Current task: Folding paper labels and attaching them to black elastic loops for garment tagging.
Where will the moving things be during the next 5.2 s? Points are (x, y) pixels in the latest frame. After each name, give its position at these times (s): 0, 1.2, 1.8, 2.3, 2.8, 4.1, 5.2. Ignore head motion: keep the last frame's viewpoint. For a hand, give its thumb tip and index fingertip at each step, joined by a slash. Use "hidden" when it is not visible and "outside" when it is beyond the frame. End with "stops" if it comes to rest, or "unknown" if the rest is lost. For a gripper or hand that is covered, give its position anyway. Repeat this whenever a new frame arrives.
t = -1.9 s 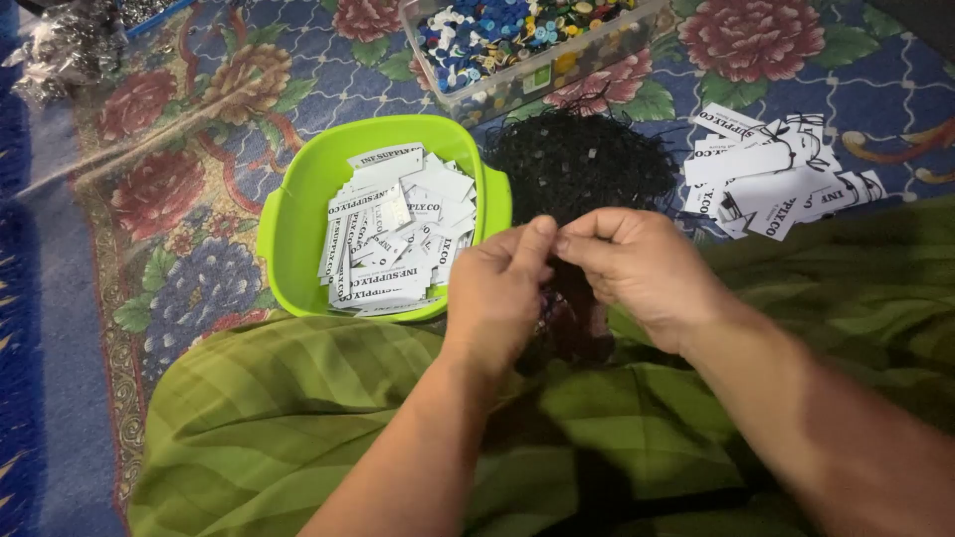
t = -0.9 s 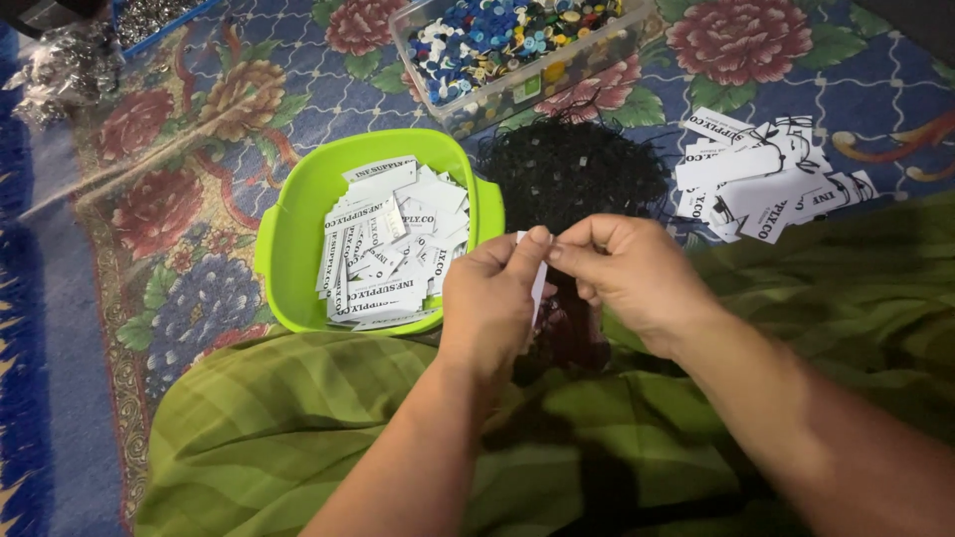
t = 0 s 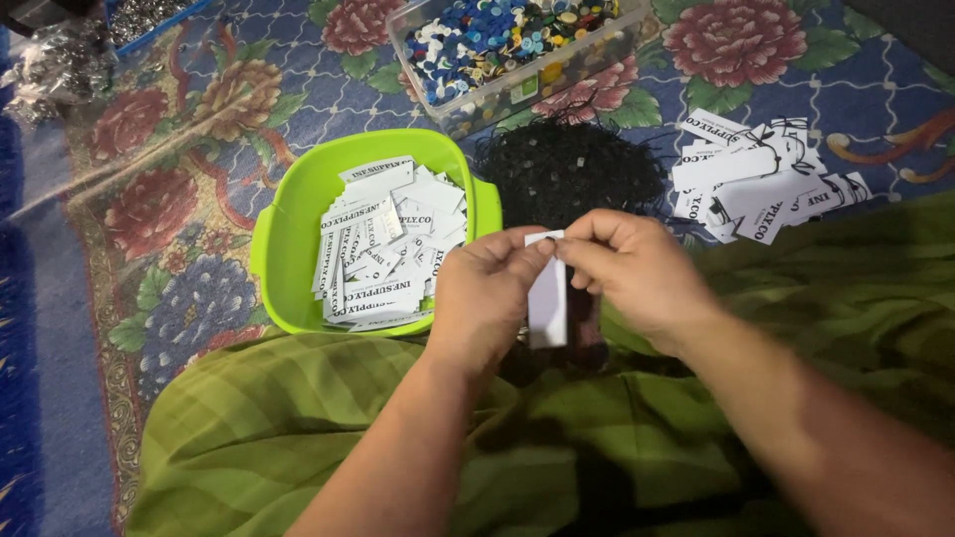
white paper label: (546, 289) (675, 203) stops
white paper label: hidden hidden hidden (466, 194) (553, 244) (535, 266) (477, 245)
black elastic loop: hidden hidden hidden (589, 231) (594, 220) hidden (560, 241)
left hand: (544, 245)/(542, 239) (423, 255)/(422, 269) (430, 240)/(426, 237) (473, 219)/(475, 178) (574, 245)/(572, 253) (543, 278)/(547, 272) (490, 244)/(490, 242)
right hand: (560, 247)/(554, 252) (605, 303)/(600, 269) (597, 277)/(595, 275) (605, 232)/(587, 226) (621, 209)/(603, 201) (698, 157)/(693, 135) (635, 259)/(643, 281)

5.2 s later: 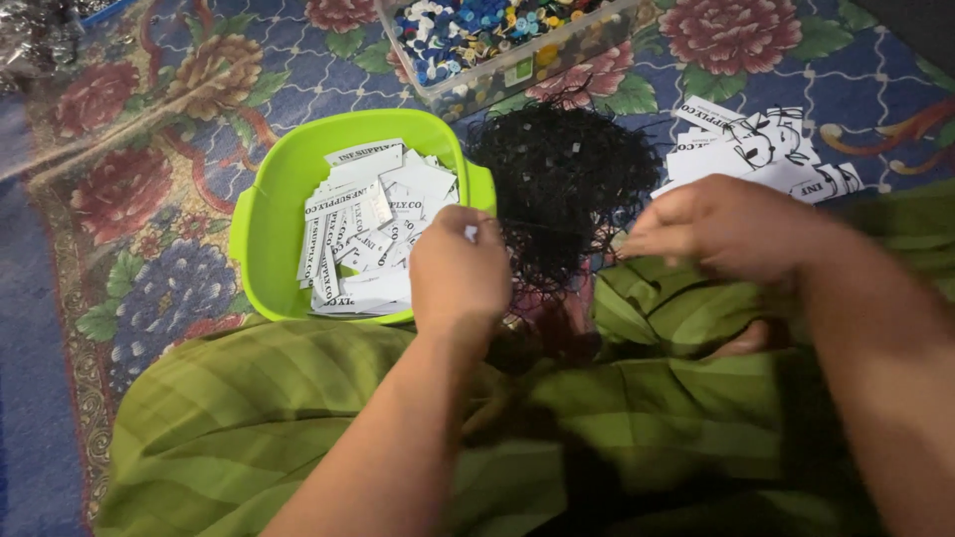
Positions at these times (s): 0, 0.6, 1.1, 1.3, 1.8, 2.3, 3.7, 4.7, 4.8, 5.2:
white paper label: (470, 233) (505, 264) (520, 261) (529, 244) (528, 263) (527, 282) (526, 290) (521, 251) (522, 235) (521, 250)
black elastic loop: (555, 228) (546, 229) (538, 229) (540, 231) (544, 235) (549, 240) hidden hidden hidden (525, 225)
left hand: (484, 231)/(483, 229) (514, 271)/(512, 272) (519, 237)/(519, 242) (524, 239)/(529, 240) (554, 254)/(566, 251) (526, 245)/(540, 251) (535, 264)/(519, 237) (511, 216)/(520, 237) (545, 225)/(534, 240) (508, 220)/(527, 234)
right hand: (630, 246)/(638, 269) (699, 117)/(684, 111) (564, 238)/(549, 238) (563, 242)/(528, 210) (582, 246)/(563, 206) (566, 256)/(535, 208) (543, 249)/(541, 258) (538, 242)/(529, 242) stops

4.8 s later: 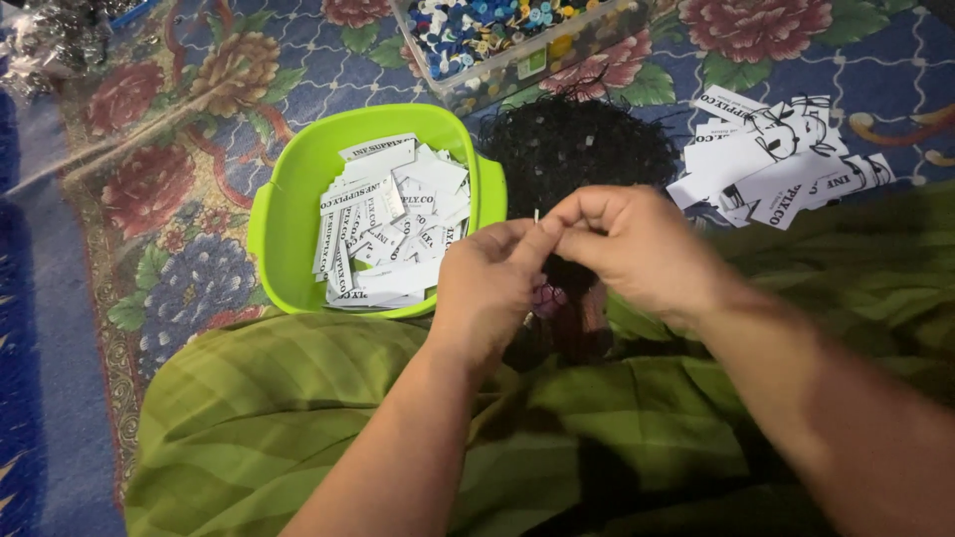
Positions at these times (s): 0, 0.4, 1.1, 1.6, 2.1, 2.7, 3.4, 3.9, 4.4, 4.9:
white paper label: (536, 231) (535, 247) (538, 249) (540, 250) (535, 256) (529, 265) (529, 254) (530, 264) (530, 272) (594, 199)
black elastic loop: hidden (540, 221) (543, 228) (545, 233) (541, 232) (535, 231) (535, 228) (536, 225) (538, 222) (645, 158)
left hand: (558, 222)/(548, 236) (520, 216)/(541, 230) (543, 223)/(549, 240) (525, 224)/(546, 237) (557, 227)/(558, 238) (506, 210)/(513, 225) (516, 216)/(508, 221) (506, 216)/(525, 222) (505, 210)/(531, 219) (472, 193)/(467, 190)
right hand: (550, 241)/(540, 242) (551, 240)/(547, 240) (547, 248)/(545, 249) (562, 245)/(551, 245) (556, 258)/(537, 261) (551, 245)/(538, 242) (549, 239)/(537, 241) (554, 238)/(545, 236) (553, 230)/(549, 216) (643, 187)/(637, 178)

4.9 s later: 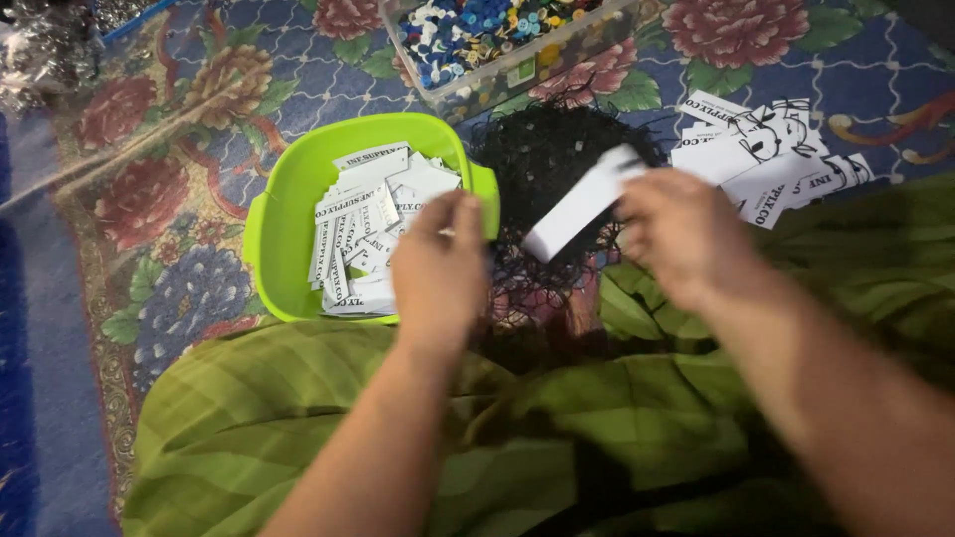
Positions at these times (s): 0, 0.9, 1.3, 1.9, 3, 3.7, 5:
white paper label: (582, 204) (740, 142) stops
white paper label: hidden hidden (457, 218) (530, 219) (494, 193) (513, 222) (537, 224)
black elastic loop: (630, 164) (792, 147) stops
black elastic loop: hidden hidden hidden (553, 203) hidden (568, 194) (555, 225)
left hand: (462, 200)/(458, 197) (419, 279)/(421, 274) (443, 240)/(446, 232) (557, 231)/(567, 231) (527, 217)/(493, 163) (521, 234)/(525, 236) (528, 228)/(543, 232)
right hand: (629, 193)/(623, 185) (618, 268)/(613, 260) (619, 253)/(617, 246) (576, 212)/(559, 208) (677, 136)/(676, 125) (743, 102)/(729, 69) (576, 233)/(559, 222)

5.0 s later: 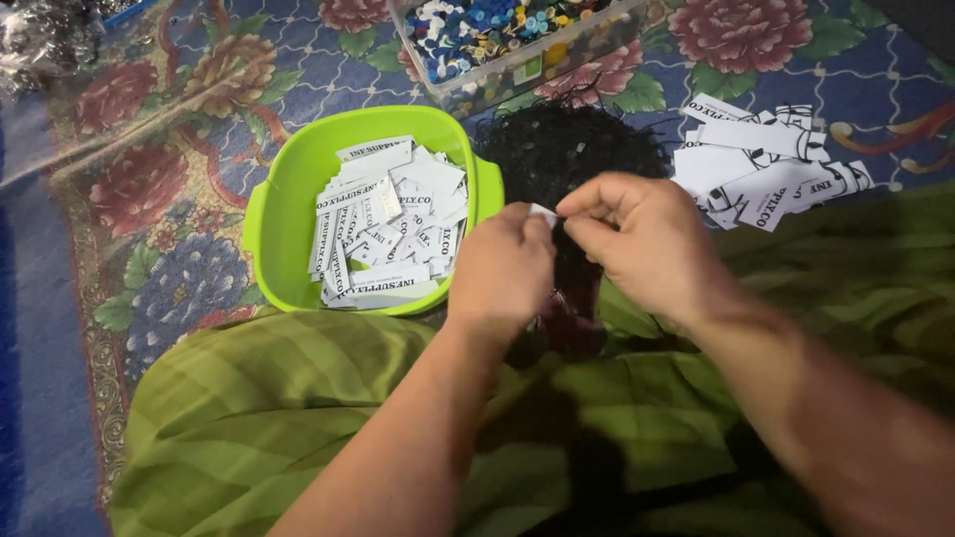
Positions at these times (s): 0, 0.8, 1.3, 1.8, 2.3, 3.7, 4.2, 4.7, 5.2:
white paper label: (542, 218) (529, 278) (530, 266) (563, 299) (524, 276) (535, 240) stops
black elastic loop: (560, 219) (557, 213) (568, 207) (580, 201) (594, 194) (538, 222) (529, 233) stops
left hand: (534, 221)/(547, 226) (543, 221)/(556, 221) (536, 218)/(536, 237) (531, 209)/(538, 233) (500, 244)/(513, 246) (513, 208)/(521, 224) (563, 232)/(540, 243) (541, 243)/(538, 249) (521, 214)/(522, 223)
right hand: (581, 228)/(564, 217) (570, 233)/(571, 215) (556, 238)/(543, 216) (554, 241)/(541, 231) (600, 208)/(596, 212) (554, 237)/(549, 241) (547, 267)/(537, 265) (563, 264)/(554, 262) (541, 246)/(546, 241)

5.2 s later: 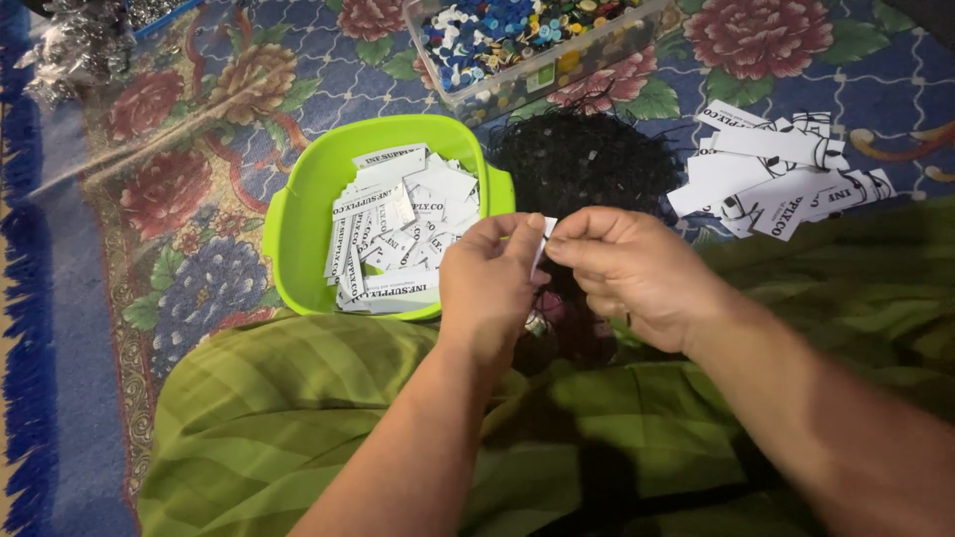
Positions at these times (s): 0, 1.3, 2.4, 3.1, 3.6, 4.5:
white paper label: (543, 243) (541, 277) (543, 281) (667, 217) (728, 187) (727, 157)
black elastic loop: (546, 239) (548, 232) (554, 224) (730, 176) hidden hidden
pile of white looped labels: (777, 173) (777, 173) (777, 173) (777, 173) (777, 173) (789, 135)
left hand: (533, 221)/(534, 229) (523, 222)/(541, 235) (538, 230)/(550, 240) (437, 232)/(437, 230) (475, 258)/(466, 254) (471, 259)/(464, 258)
right hand: (553, 253)/(557, 248) (565, 243)/(556, 240) (568, 239)/(572, 230) (737, 190)/(726, 198) (812, 185)/(803, 190) (825, 163)/(821, 157)

